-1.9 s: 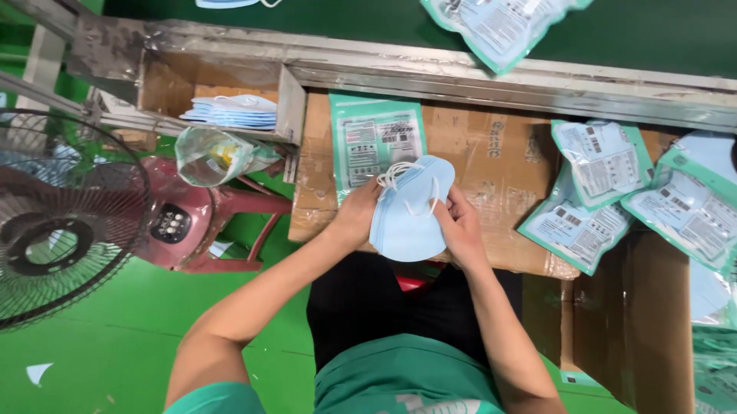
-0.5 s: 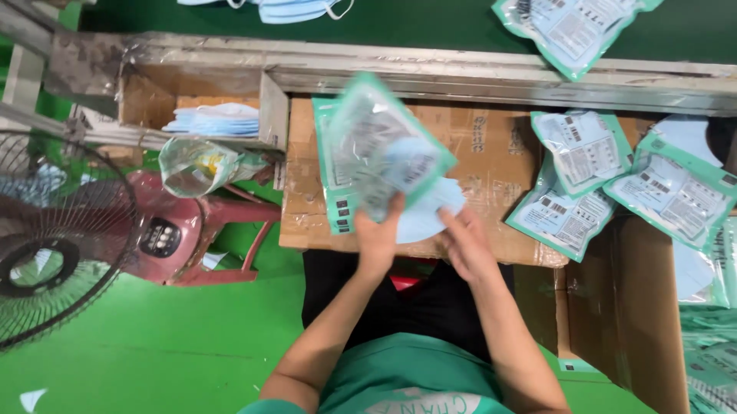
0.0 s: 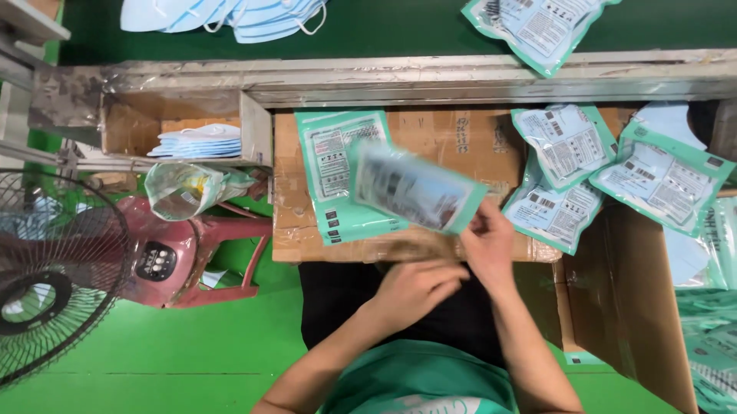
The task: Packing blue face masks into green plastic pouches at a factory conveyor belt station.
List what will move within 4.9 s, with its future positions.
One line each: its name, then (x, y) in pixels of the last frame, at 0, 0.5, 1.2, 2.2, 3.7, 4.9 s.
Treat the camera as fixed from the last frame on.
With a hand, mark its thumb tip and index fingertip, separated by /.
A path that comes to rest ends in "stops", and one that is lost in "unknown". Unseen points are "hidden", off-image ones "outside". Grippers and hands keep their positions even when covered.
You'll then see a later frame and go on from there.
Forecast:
stack of blue face masks: (426, 193) (444, 233) (462, 257) hidden hidden hidden
green plastic pouch: (415, 187) (445, 229) (460, 254) (626, 191) stops
stack of empty green pouches: (343, 173) (343, 173) (343, 173) (338, 157) (340, 169) (340, 169)
stack of blue face masks: (274, 16) (274, 16) (274, 16) (274, 16) (495, 214) (451, 208)
left hand: (450, 270)/(457, 262) (407, 217)/(408, 206) (448, 238)/(445, 230) (317, 170)/(290, 149) (467, 242)/(449, 169) (355, 209)/(356, 196)
right hand: (452, 216)/(458, 203) (496, 216)/(512, 198) (485, 232)/(487, 219) (387, 171)/(399, 141) (480, 237)/(519, 183) (482, 203)/(478, 192)

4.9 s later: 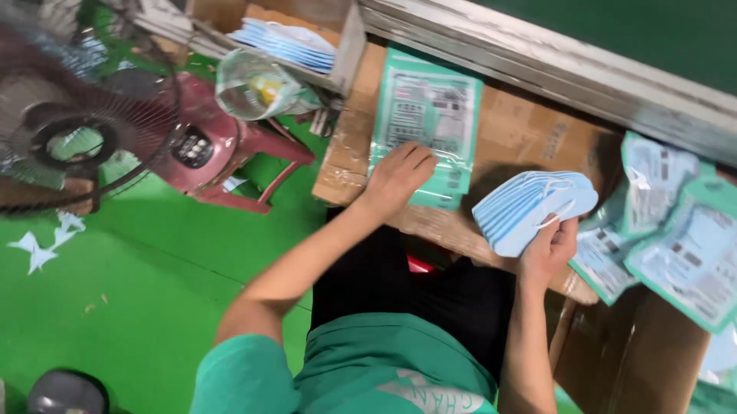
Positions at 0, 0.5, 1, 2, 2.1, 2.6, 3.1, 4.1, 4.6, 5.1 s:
stack of blue face masks: (532, 209) (448, 193) (462, 195) (513, 199) (497, 221) (491, 275) (506, 280) hidden hidden hidden
green plastic pouch: (428, 127) (408, 130) (448, 143) (501, 181) (489, 202) (491, 266) (496, 273) (679, 266) stops
stack of blue face masks: hidden outside outside outside outside outside outside (550, 224) (520, 210) (528, 207)
left hand: (427, 177)/(434, 164) (432, 173)/(434, 162) (446, 203)/(443, 198) (489, 274)/(493, 266) (488, 251)/(498, 229) (464, 234)/(463, 223) (483, 233)/(483, 230) (506, 197)/(540, 183) (487, 226)/(504, 174) (493, 229)/(514, 175)
right hand: (550, 216)/(549, 204) (475, 174)/(486, 154) (475, 179)/(493, 170) (527, 222)/(541, 211) (516, 238)/(537, 227) (553, 245)/(560, 237) (524, 258)/(548, 241) (545, 222)/(597, 192) (504, 232)/(571, 195) (511, 227)/(591, 189)

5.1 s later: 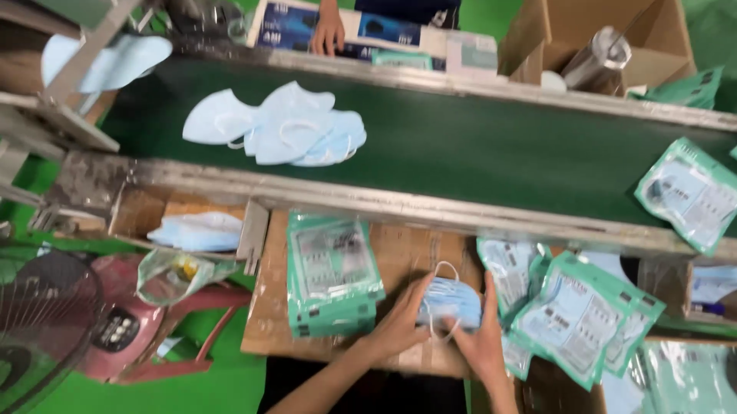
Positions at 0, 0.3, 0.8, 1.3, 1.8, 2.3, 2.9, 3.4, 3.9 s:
stack of blue face masks: (449, 304) (442, 318) (443, 313) (366, 317) (378, 347) (372, 334) (412, 320) (385, 374) (391, 413)
green plastic pouch: hidden hidden (327, 266) (326, 264) (339, 293) (329, 293) (407, 312) (387, 365) (393, 403)
left hand: (428, 330)/(430, 279) (434, 338)/(424, 283) (394, 327)/(395, 303) (345, 307)/(349, 293) (361, 338)/(358, 324) (353, 340)/(347, 321) (411, 397)/(417, 381) (358, 355)/(356, 347) (365, 366)/(367, 359)
right hand: (442, 325)/(490, 278) (433, 334)/(479, 294) (467, 318)/(467, 309) (393, 306)/(392, 292) (389, 326)/(400, 312) (381, 322)/(408, 294) (427, 343)/(426, 342) (440, 353)/(452, 336) (449, 354)/(453, 344)

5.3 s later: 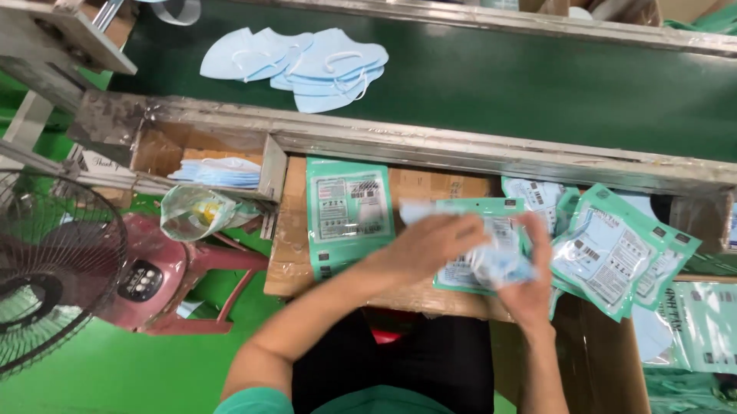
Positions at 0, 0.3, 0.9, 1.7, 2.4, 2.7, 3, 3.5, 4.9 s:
stack of blue face masks: (478, 241) (438, 269) (433, 282) (419, 262) (375, 259) (373, 265) (383, 258) (410, 256) (402, 301)
green plastic pouch: hidden hidden hidden (349, 201) (343, 197) (335, 209) (363, 225) (406, 218) (419, 294)
left hand: (456, 235)/(487, 226) (425, 294)/(413, 242) (426, 292)/(410, 242) (414, 284)/(396, 243) (353, 244)/(354, 239) (360, 250)/(360, 240) (385, 263)/(384, 258) (407, 258)/(406, 246) (385, 278)/(384, 269)
right hand: (488, 256)/(524, 220) (436, 286)/(457, 238) (432, 293)/(473, 236) (450, 270)/(451, 258) (416, 250)/(418, 232) (403, 253)/(406, 244) (413, 252)/(422, 240) (435, 252)/(449, 233) (475, 266)/(477, 261)

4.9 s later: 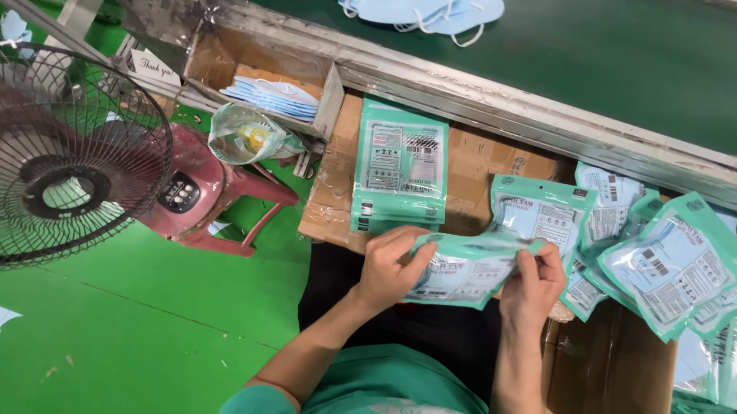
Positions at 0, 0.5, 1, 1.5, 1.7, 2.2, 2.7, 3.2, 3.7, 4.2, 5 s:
green plastic pouch: (466, 269) (464, 278) (612, 223) (624, 225) stops
stack of blue face masks: (424, 12) (424, 12) (424, 12) (475, 45) (509, 234) (484, 252) (481, 255) (474, 252) (430, 234) (466, 244) (475, 211)
green plastic pouch: hidden hidden hidden hidden hidden (403, 170) (403, 170) (403, 170) (412, 164) (442, 175) (441, 201)
left hand: (433, 245)/(432, 236) (458, 267)/(457, 261) (476, 149)/(469, 107) (455, 67)/(481, 42) (472, 247)/(502, 232) (458, 271)/(458, 223) (461, 280)/(446, 213) (441, 262)/(436, 222) (408, 214)/(412, 205) (443, 244)/(446, 237) (444, 249)/(440, 233)
right hand: (522, 251)/(526, 247) (487, 263)/(490, 260) (612, 256)/(667, 244) (522, 249)/(546, 224) (495, 251)/(528, 210) (463, 275)/(510, 220) (461, 274)/(510, 226) (486, 262)/(493, 243) (442, 231)/(447, 217) (456, 236)/(473, 228) (464, 260)/(460, 248)

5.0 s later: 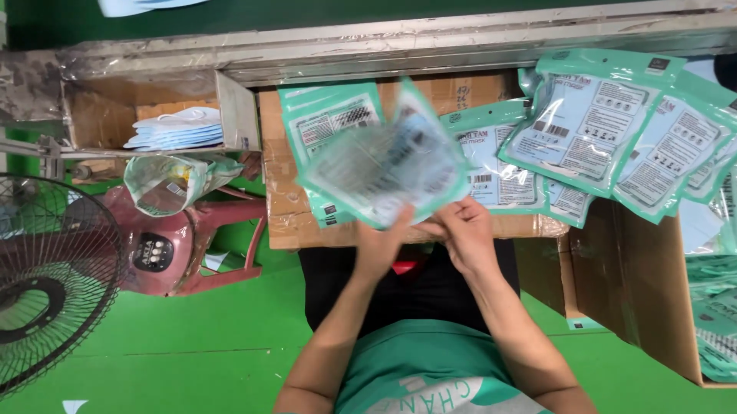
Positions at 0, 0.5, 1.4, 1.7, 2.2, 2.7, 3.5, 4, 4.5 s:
stack of blue face masks: (420, 161) (413, 220) (441, 249) (431, 234) hidden hidden hidden hidden hidden
green plastic pouch: (386, 161) (401, 219) (441, 243) (428, 229) (687, 111) (667, 130) stops
stack of blue face masks: hidden hidden outside outside outside outside (436, 209) (436, 213) (415, 202)
left hand: (408, 209)/(400, 194) (422, 234)/(417, 208) (414, 234)/(412, 227) (412, 218)/(413, 214) (393, 154)/(386, 127) outside (437, 233)/(399, 162) (425, 231)/(405, 176) (353, 192)/(355, 178)
right hand: (436, 210)/(429, 199) (444, 228)/(455, 208) (468, 215)/(471, 217) (447, 233)/(453, 213) (650, 159)/(697, 129) (467, 192)/(465, 172) (436, 223)/(476, 165) (451, 221)/(464, 181) (441, 190)/(442, 169)

